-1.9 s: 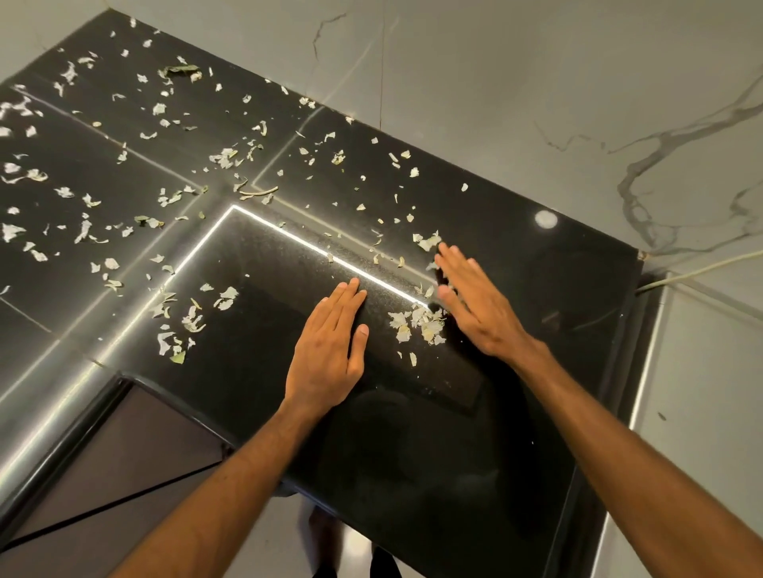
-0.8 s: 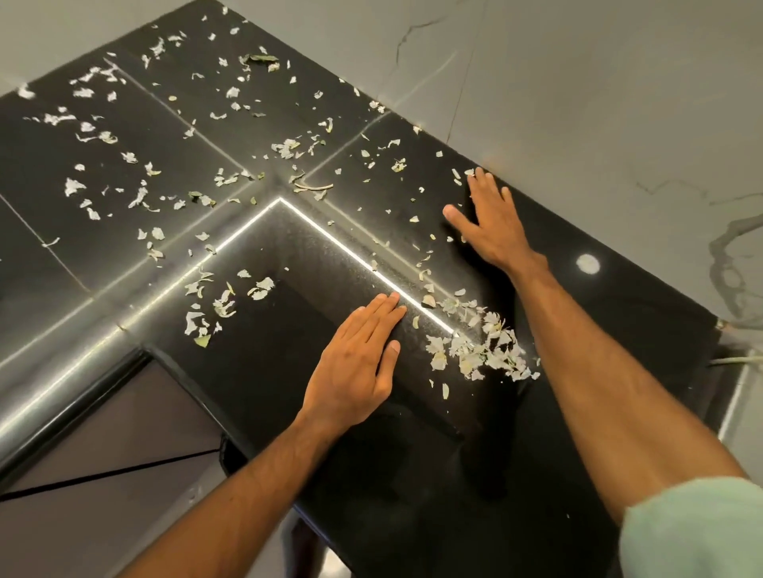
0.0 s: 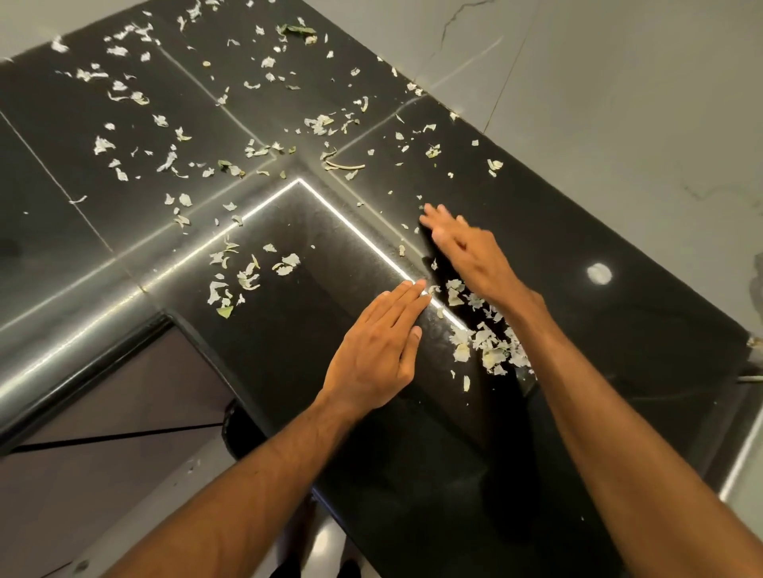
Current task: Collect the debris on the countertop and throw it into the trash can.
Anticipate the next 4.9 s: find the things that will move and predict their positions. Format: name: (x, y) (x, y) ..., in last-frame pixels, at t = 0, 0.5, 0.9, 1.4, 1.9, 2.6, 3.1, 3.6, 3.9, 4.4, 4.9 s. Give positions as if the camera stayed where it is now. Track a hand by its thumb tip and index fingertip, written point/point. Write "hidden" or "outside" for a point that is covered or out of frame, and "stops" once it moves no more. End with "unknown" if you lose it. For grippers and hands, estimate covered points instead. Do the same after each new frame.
pile of white vegetable scraps: (489, 340) (489, 340) (468, 332) (465, 323) (469, 328) (491, 349) (465, 346) (471, 358) (454, 345) (491, 346) (488, 337)
left hand: (416, 328)/(424, 290) (399, 317)/(380, 281) (399, 317)/(385, 278) (400, 318)/(390, 281) (422, 292)/(396, 242) (504, 313)/(520, 297) (455, 300)/(466, 275) (440, 272)/(457, 267) (436, 269)/(451, 267) (441, 269)/(447, 270) (444, 273)/(448, 276)
right hand: (438, 227)/(426, 213) (390, 240)/(395, 208) (477, 308)/(473, 291) (481, 329)/(518, 303) (530, 317)/(542, 296) (542, 323)/(549, 299) (519, 317)/(538, 296) (420, 379)/(528, 342) (433, 334)/(507, 296) (484, 331)/(522, 306) (459, 325)/(509, 290)

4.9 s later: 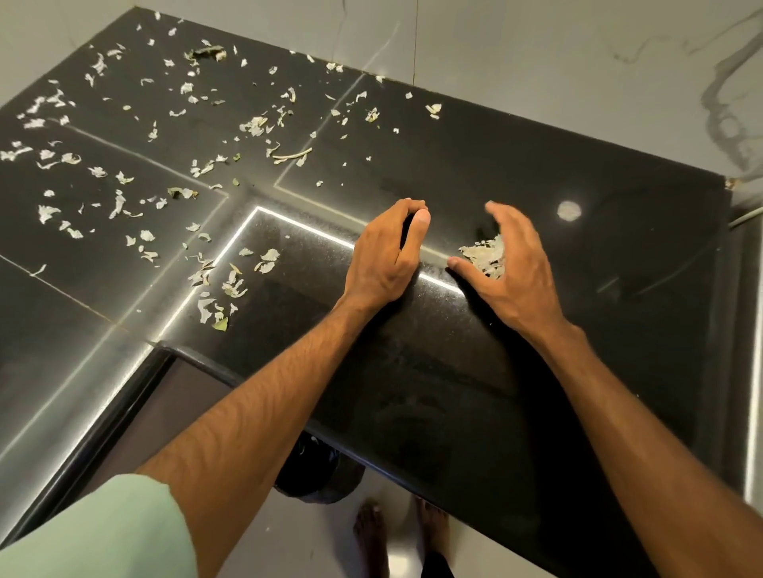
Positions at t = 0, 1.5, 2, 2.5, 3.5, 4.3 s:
pile of white vegetable scraps: (484, 256) (484, 285) (510, 287) (433, 282) (426, 289) (413, 288)
left hand: (420, 210)/(426, 216) (427, 214)/(429, 217) (398, 226)/(425, 217) (427, 244)/(464, 237) (413, 260)/(434, 236) (402, 263)/(424, 237)
right hand: (452, 256)/(487, 209) (521, 302)/(489, 292) (510, 263)/(504, 249) (442, 279)/(425, 259) (439, 265)/(449, 256) (515, 309)/(570, 280)

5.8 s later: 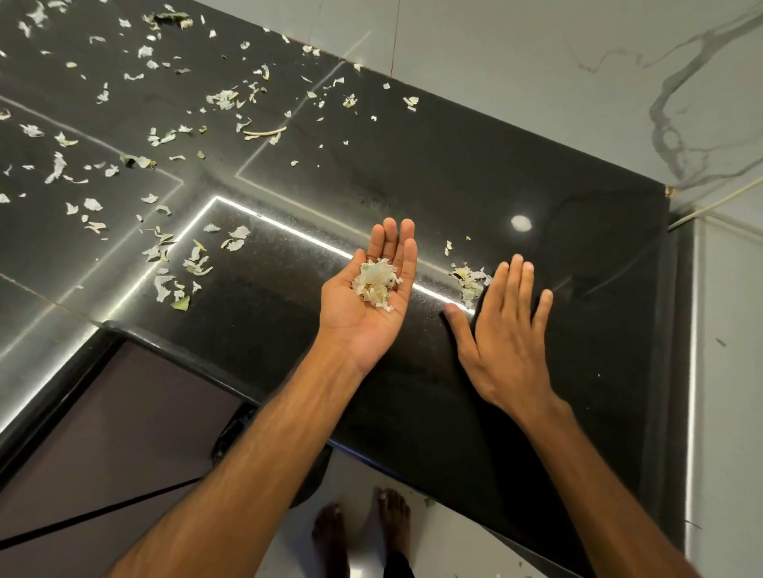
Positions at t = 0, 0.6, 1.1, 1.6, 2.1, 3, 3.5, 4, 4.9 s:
pile of white vegetable scraps: (376, 282) (380, 287) (383, 289) (384, 290) (386, 290) (385, 292) (381, 294) (418, 307) (404, 285)
left hand: (368, 256)/(391, 232) (372, 258)/(395, 235) (377, 260)/(401, 239) (375, 261)/(399, 240) (379, 260)/(402, 239) (382, 260)/(404, 241) (379, 261)/(407, 244) (416, 271)/(455, 260) (402, 261)/(431, 246)
right hand: (450, 305)/(508, 263) (433, 270)/(449, 257) (443, 307)/(446, 257) (446, 296)/(452, 281) (450, 324)/(454, 279) (452, 306)/(450, 304) (474, 298)/(453, 283) (441, 273)/(426, 264) (466, 243)/(462, 229)

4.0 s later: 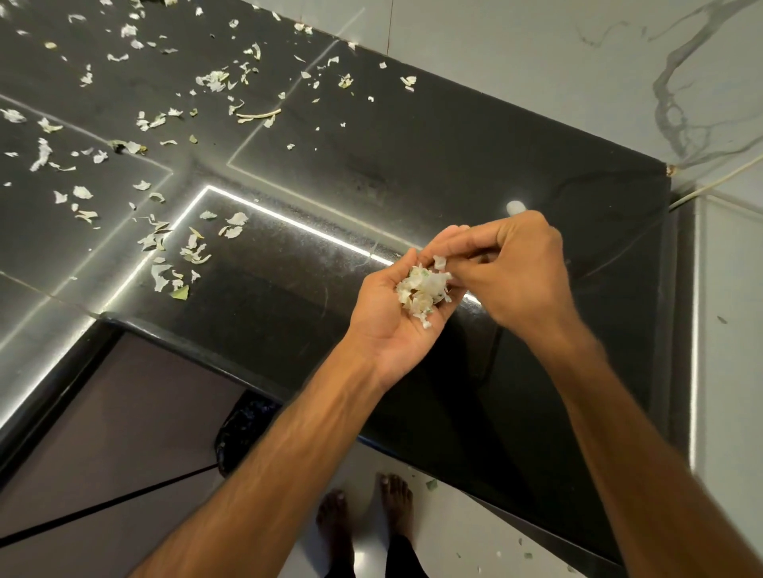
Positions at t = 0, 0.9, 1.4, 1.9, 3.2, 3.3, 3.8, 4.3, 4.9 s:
pile of white vegetable scraps: (423, 291) (408, 271) (390, 270) (382, 282) (268, 380) (238, 414) (232, 490) (252, 443) (268, 441)
left hand: (421, 254)/(461, 242) (406, 245)/(435, 229) (386, 247)/(416, 228) (379, 257)/(406, 239) (218, 381)/(250, 355) (183, 425)/(214, 400) (202, 511)/(218, 497) (220, 450)/(237, 437) (213, 485)/(211, 470)
right hand: (447, 255)/(433, 246) (473, 224)/(469, 210) (464, 296)/(453, 277) (447, 291)/(440, 287) (265, 365)/(251, 355) (243, 412)/(225, 405) (266, 555)/(253, 555) (289, 500)/(282, 496) (236, 547)/(222, 542)

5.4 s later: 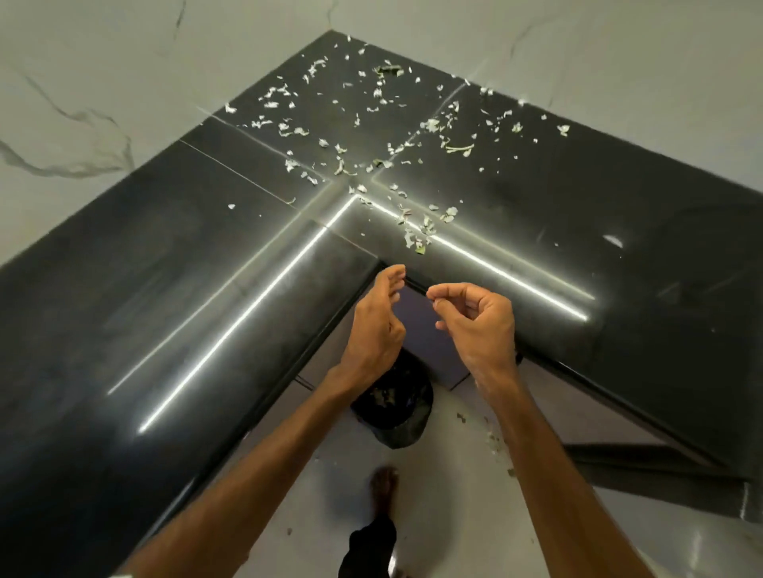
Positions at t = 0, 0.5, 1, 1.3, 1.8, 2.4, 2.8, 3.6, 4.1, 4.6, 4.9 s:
pile of white and green vegetable scraps: (423, 230) (423, 230) (396, 213) (398, 212) (375, 200) (391, 222) (392, 207) (355, 194) (357, 201) stops
left hand: (379, 322)/(399, 271) (385, 241)/(378, 216) (364, 195)/(356, 182) (358, 194)/(347, 186) (362, 199)/(350, 189) (362, 190)/(345, 180) (363, 188)/(347, 175) (336, 191)/(333, 179) (220, 200)/(174, 206) (329, 180)/(318, 164) (304, 145)/(285, 137)
right hand: (442, 301)/(434, 292) (416, 260)/(483, 223) (380, 204)/(414, 175) (383, 164)/(396, 138) (381, 195)/(372, 179) (370, 194)/(356, 184) (387, 236)/(413, 185) (350, 195)/(364, 171) (346, 200)/(363, 175) (351, 197)/(364, 174) (351, 196)/(364, 172)

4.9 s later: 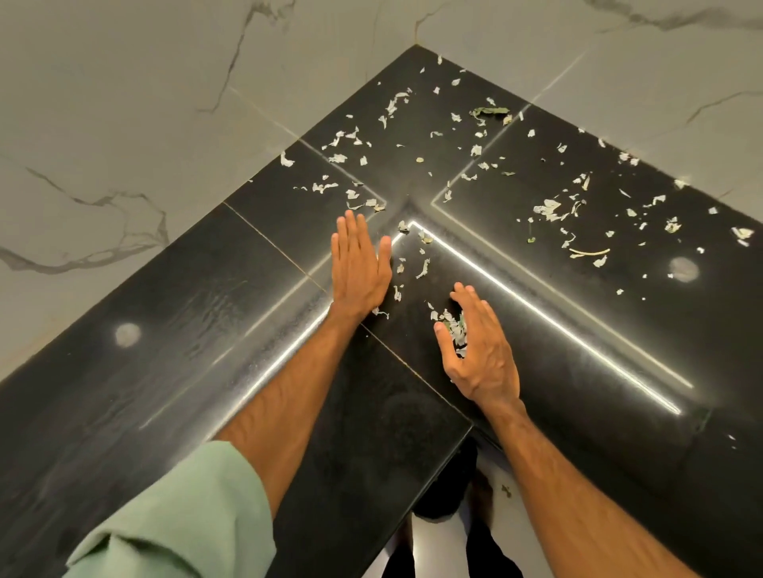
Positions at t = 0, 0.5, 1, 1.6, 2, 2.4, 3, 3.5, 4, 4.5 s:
pile of white and green vegetable scraps: (454, 329) (454, 325) (441, 313) (463, 324) (465, 333) (455, 317) (447, 323) (460, 325) (460, 320) (450, 323)
left hand: (382, 238)/(355, 217) (420, 225)/(416, 202) (394, 267)/(405, 246) (450, 290)/(454, 267) (410, 292)/(412, 271) (411, 294)/(413, 275) (410, 295)/(412, 276) (409, 294)/(409, 278) (409, 293)/(411, 280) (398, 292)/(401, 277)
right hand: (442, 325)/(460, 289) (441, 325)/(458, 290) (443, 325)/(461, 288) (485, 312)/(495, 286) (452, 373)/(519, 314) (428, 316)/(483, 264) (419, 330)/(465, 278) (449, 338)/(493, 276) (457, 340)/(504, 274) (433, 335)/(429, 318)

